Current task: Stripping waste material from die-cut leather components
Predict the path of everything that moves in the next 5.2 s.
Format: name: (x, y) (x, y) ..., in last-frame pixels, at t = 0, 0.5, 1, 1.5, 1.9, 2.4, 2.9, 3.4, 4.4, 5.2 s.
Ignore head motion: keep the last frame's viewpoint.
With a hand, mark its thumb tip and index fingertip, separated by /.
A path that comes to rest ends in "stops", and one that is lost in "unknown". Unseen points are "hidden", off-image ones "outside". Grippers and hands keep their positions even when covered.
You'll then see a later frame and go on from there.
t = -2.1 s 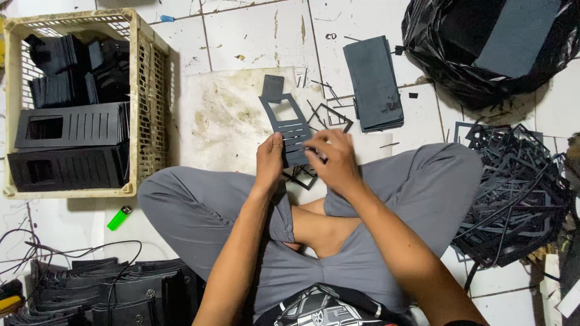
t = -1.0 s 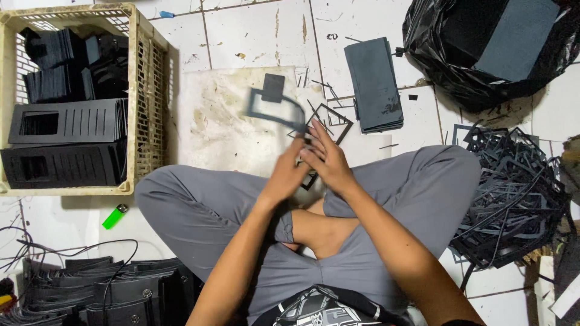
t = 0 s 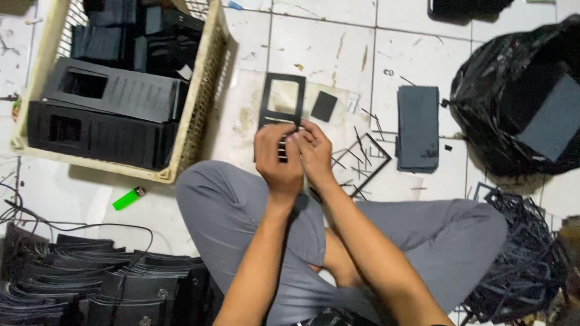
slotted leather panel with window: (280, 116) (242, 113) stops
slotted leather panel with window: hidden hidden hidden hidden hidden hidden hidden (418, 125) (399, 161) (343, 175)
left hand: (290, 134)/(295, 127) (301, 130)/(307, 124) (332, 144)/(338, 138) (331, 179)/(336, 156) (341, 170)/(346, 161) (342, 163)/(347, 156) (362, 169)/(367, 164) (399, 158)/(397, 155) (419, 199)/(421, 195) (331, 151)/(336, 156)
right hand: (298, 135)/(300, 121) (259, 127)/(260, 119) (360, 168)/(357, 159) (406, 155)/(428, 145) (407, 155)/(433, 142) (402, 154)/(433, 148) (443, 161)/(439, 153) (443, 160)/(432, 155) (413, 149)/(399, 142) (349, 169)/(360, 154)

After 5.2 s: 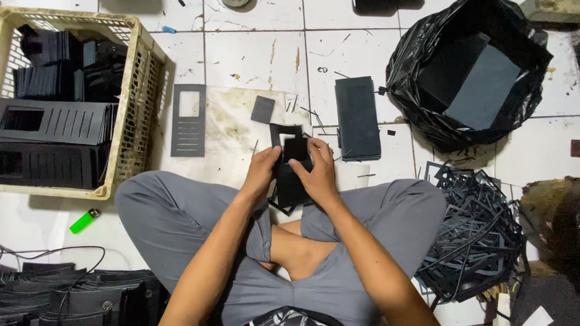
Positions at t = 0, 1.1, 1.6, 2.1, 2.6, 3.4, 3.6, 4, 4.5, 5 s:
slotted leather panel with window: (290, 168) (297, 168) (291, 175) (293, 180) (293, 180) (287, 180) (286, 187) (317, 169) (273, 137) (274, 133)
small leather rectangle cutout: (295, 149) (266, 102) stops
thin leather border offcut: hidden hidden (302, 178) (315, 176) (304, 137) (293, 152) (297, 191) stops
left hand: (278, 147)/(285, 152) (284, 144)/(296, 144) (299, 156)/(295, 164) (306, 175)/(301, 180) (287, 144)/(292, 143) (271, 142)/(281, 147) (280, 148)/(282, 146) (300, 169)/(313, 165) (269, 143)/(273, 149) (268, 135)/(275, 140)
right hand: (291, 161)/(302, 146) (320, 142)/(325, 134) (309, 158)/(307, 157) (329, 141)/(324, 143) (311, 165)/(300, 155) (287, 175)/(281, 167) (287, 181)/(284, 180) (341, 129)/(329, 153) (294, 166)/(300, 184) (303, 165)/(299, 160)

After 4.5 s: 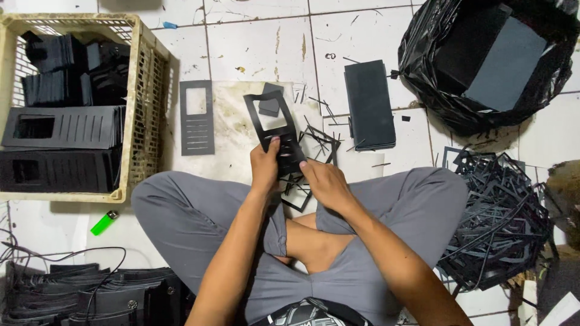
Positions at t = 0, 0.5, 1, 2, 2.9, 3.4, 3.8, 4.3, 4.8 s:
slotted leather panel with window: (278, 133) (279, 129) (303, 143) (297, 136) (297, 146) (294, 138) (304, 142) (299, 140) (297, 139)
left hand: (275, 139)/(279, 145) (273, 131)/(281, 136) (294, 141)/(299, 146) (283, 137)/(292, 148) (294, 145)/(294, 135) (283, 137)/(284, 130) (292, 142)/(294, 147) (293, 142)/(293, 157) (290, 143)/(292, 152)
right hand: (302, 162)/(308, 180) (310, 160)/(306, 155) (308, 151)/(311, 140) (316, 153)/(320, 153) (309, 147)/(308, 148) (310, 153)/(321, 139) (312, 151)/(317, 134) (305, 149)/(303, 148) (320, 142)/(318, 143)

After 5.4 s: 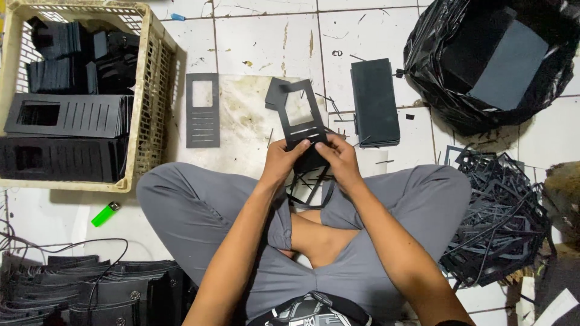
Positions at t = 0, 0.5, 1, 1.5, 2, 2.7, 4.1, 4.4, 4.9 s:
left hand: (311, 143)/(308, 147) (304, 140)/(304, 147) (313, 144)/(309, 146) (312, 144)/(309, 143) (311, 141)/(307, 141) (302, 138)/(304, 145) (301, 135)/(298, 139) (313, 142)/(308, 146) (300, 136)/(298, 139)

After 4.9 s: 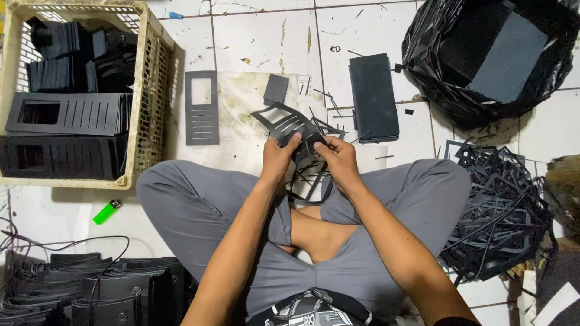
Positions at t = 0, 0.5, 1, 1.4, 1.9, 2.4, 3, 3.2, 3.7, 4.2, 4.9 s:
slotted leather panel with window: (293, 129) (299, 129) (296, 129) (292, 126) (300, 128) (298, 126) (301, 135) (303, 130) (288, 120) (299, 126) (205, 110)
thin leather border offcut: (308, 174) (308, 174) (308, 174) (308, 174) (308, 174) (308, 174) (308, 174) (308, 174) (323, 168) (317, 164) (317, 164)
left hand: (299, 134)/(297, 137) (314, 143)/(310, 145) (310, 141)/(306, 145) (305, 135)/(304, 141) (296, 133)/(300, 140) (303, 140)/(300, 139) (300, 137)/(306, 140) (303, 140)/(313, 140) (284, 131)/(289, 136) (288, 143)/(282, 120) (171, 136)/(151, 127)
right hand: (317, 145)/(314, 145) (315, 145)/(317, 148) (315, 148)/(314, 148) (315, 146)/(313, 146) (321, 144)/(319, 135) (321, 146)/(320, 138) (314, 141)/(308, 130) (311, 141)/(310, 134) (346, 128)/(346, 123) (317, 147)/(319, 126) (229, 137)/(231, 121)

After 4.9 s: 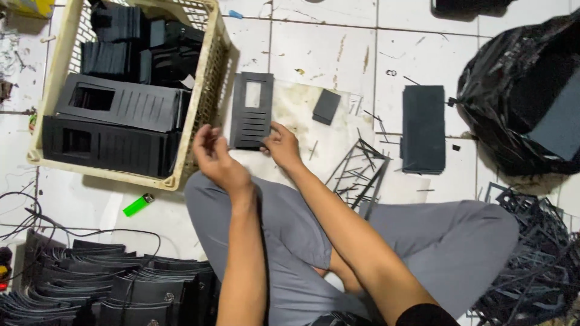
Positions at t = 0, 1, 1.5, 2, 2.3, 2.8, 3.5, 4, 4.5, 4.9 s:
slotted leather panel with window: hidden hidden (416, 128) (416, 123) (443, 128) (345, 179) (347, 194) (336, 188) (348, 180) (356, 188)
small leather rectangle cutout: hidden hidden hidden hidden hidden hidden (371, 172) (333, 108) (327, 108) (327, 108)
left hand: (224, 137)/(206, 125) (250, 129)/(246, 120) (336, 160)/(336, 150) (345, 170)/(350, 160) (349, 156)/(349, 150) (333, 142)/(344, 150) (342, 174)/(346, 154) (335, 168)/(337, 154) (349, 159)/(349, 158) (363, 181)/(357, 182)
right hand: (266, 140)/(269, 124) (304, 162)/(303, 152) (416, 160)/(437, 157) (429, 153)/(435, 153) (449, 147)/(454, 151) (321, 211)/(321, 203) (383, 165)/(388, 161) (354, 114)/(348, 106) (371, 155)/(368, 148) (396, 157)/(393, 156)

